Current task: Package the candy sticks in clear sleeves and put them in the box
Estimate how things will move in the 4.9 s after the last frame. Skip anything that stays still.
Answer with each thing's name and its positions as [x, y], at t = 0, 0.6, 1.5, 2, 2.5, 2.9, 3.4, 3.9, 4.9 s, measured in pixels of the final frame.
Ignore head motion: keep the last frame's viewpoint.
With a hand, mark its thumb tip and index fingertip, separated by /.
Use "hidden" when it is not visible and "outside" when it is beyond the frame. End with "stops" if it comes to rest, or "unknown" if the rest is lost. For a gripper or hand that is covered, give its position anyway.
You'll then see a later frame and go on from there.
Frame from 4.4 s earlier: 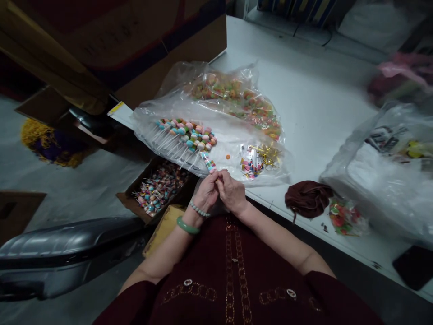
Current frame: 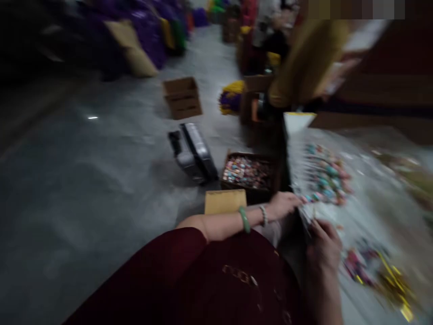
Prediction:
sleeved candy stick with blue tip: [314, 198] [362, 255] [329, 280] [371, 239] [299, 226] [265, 167] hidden hidden hidden
candy stick with pink tip: [340, 200] [340, 200] [340, 200] [340, 200] [340, 200] [340, 200] [358, 233] [384, 281] [409, 291]
clear sleeve with colorful printed edge: hidden hidden hidden hidden hidden hidden hidden [363, 265] [379, 275]
gold twist tie: [314, 215] [344, 247] [332, 250] [332, 223] [313, 233] hidden hidden hidden hidden
left hand: [308, 205]/[304, 210] [350, 250]/[333, 250] [330, 251]/[329, 247] [334, 223]/[334, 228] [307, 230]/[307, 233] [281, 181]/[278, 179] unknown
right hand: [312, 222]/[315, 224] [345, 250]/[339, 257] [335, 259]/[328, 261] [343, 227]/[336, 236] [307, 230]/[304, 238] [320, 235]/[313, 232] [331, 229]/[324, 226] [361, 292]/[349, 289] [383, 286]/[370, 288]

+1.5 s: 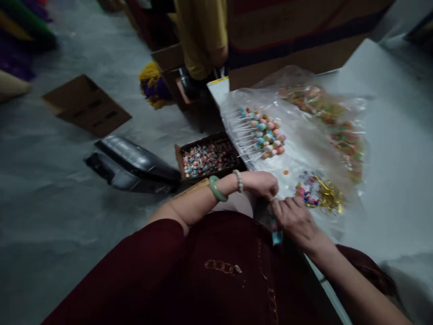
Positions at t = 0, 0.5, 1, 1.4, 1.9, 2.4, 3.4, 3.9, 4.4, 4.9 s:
sleeved candy stick with blue tip: [275, 227] [295, 176] [246, 194] [202, 152] hidden hidden hidden hidden hidden hidden
candy stick with pink tip: [274, 152] [274, 152] [274, 152] [274, 152] [293, 173] [317, 199] [332, 198] [308, 185] [319, 188] [308, 184]
clear sleeve with colorful printed edge: hidden hidden hidden hidden hidden [302, 195] [310, 198] [294, 194] [290, 190] [290, 188]
gold twist tie: [273, 200] [269, 177] [258, 194] hidden hidden hidden hidden hidden hidden hidden
left hand: [271, 203]/[268, 201] [269, 177]/[273, 179] [250, 196]/[254, 196] [223, 158]/[222, 157] unknown
right hand: [277, 207]/[274, 211] [275, 177]/[274, 187] [254, 193]/[255, 201] [265, 191]/[262, 190] [272, 181]/[268, 181] [304, 217]/[298, 219] [313, 205]/[309, 210] [301, 201]/[299, 201] [297, 197]/[297, 199] [294, 197]/[294, 199]

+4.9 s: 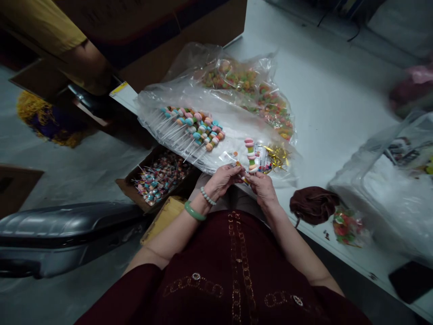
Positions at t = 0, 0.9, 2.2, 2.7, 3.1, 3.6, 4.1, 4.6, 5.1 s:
candy stick with pink tip: [251, 157] [255, 168] [257, 151] [255, 150] [260, 147] [247, 170] [245, 172] [240, 174] [240, 175]
clear sleeve with colorful printed edge: [238, 168] [226, 161] [239, 170] [239, 172] [235, 164] [227, 159] [224, 157] [218, 156] [224, 163]
left hand: [244, 167]/[243, 170] [223, 156]/[222, 159] [247, 170]/[244, 174] [248, 169]/[244, 174] [234, 158]/[238, 163] [226, 153]/[232, 157] [222, 150]/[226, 160] [219, 150]/[222, 158] [232, 160]/[229, 164]
right hand: [244, 175]/[247, 176] [261, 185]/[258, 186] [247, 170]/[250, 171] [242, 171]/[247, 175] [259, 167]/[257, 174] [260, 187]/[255, 184] [261, 188]/[256, 184] [259, 189]/[255, 186] [256, 190]/[254, 194]

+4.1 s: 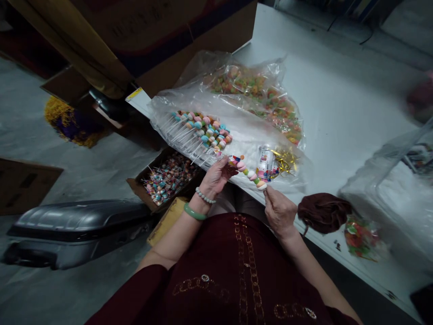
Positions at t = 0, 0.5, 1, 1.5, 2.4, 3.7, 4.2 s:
left hand: [229, 153]/[233, 163] [227, 153]/[229, 161] [239, 163]/[236, 167] [238, 167]/[234, 166] [226, 159]/[229, 163] [236, 164]/[238, 168] [238, 166]/[238, 167]
right hand: [268, 192]/[263, 188] [266, 193]/[261, 190] [263, 194]/[260, 198] [260, 195]/[258, 198] [261, 191]/[258, 193] [257, 190]/[254, 190] [258, 191]/[255, 192]

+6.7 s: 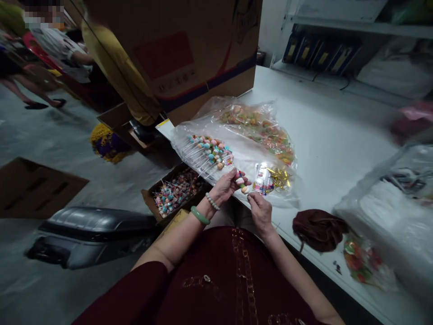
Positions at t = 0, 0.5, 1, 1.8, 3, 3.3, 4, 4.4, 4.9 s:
candy stick with pink tip: [241, 182] [240, 180] [238, 180] [240, 181] [240, 180] [238, 179] [236, 182] [235, 182] [233, 176]
left hand: [237, 166]/[243, 175] [240, 170]/[240, 166] [234, 164]/[240, 170] [235, 168]/[239, 178] [240, 172]/[240, 172] [237, 167]/[235, 169] [236, 168]/[234, 174] [236, 169]/[234, 175] [241, 177]/[240, 176]
right hand: [247, 197]/[246, 199] [247, 192]/[245, 196] [242, 194]/[243, 195] [248, 193]/[245, 194] [246, 189]/[247, 193] [246, 193]/[245, 194] [244, 196]/[244, 199] [240, 192]/[242, 196] [240, 190]/[241, 193]

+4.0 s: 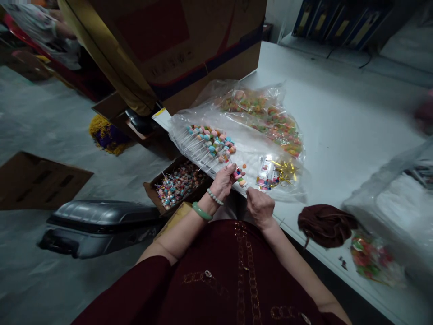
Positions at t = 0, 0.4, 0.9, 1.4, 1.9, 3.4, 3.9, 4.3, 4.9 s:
candy stick with pink tip: [238, 177] [238, 177] [236, 171] [235, 171] [232, 169] [235, 174] [238, 170] [236, 171] [235, 173]
left hand: [238, 162]/[236, 168] [239, 163]/[236, 169] [244, 172]/[242, 171] [237, 158]/[239, 167] [232, 159]/[239, 166] [237, 164]/[240, 170] [239, 166]/[242, 173] [236, 167]/[235, 171] [234, 165]/[232, 167]
right hand: [247, 192]/[247, 195] [243, 188]/[245, 192] [242, 185]/[244, 189] [240, 183]/[240, 185] [245, 187]/[242, 188] [242, 183]/[243, 189] [246, 183]/[244, 186] [246, 184]/[244, 187] [243, 183]/[242, 182]

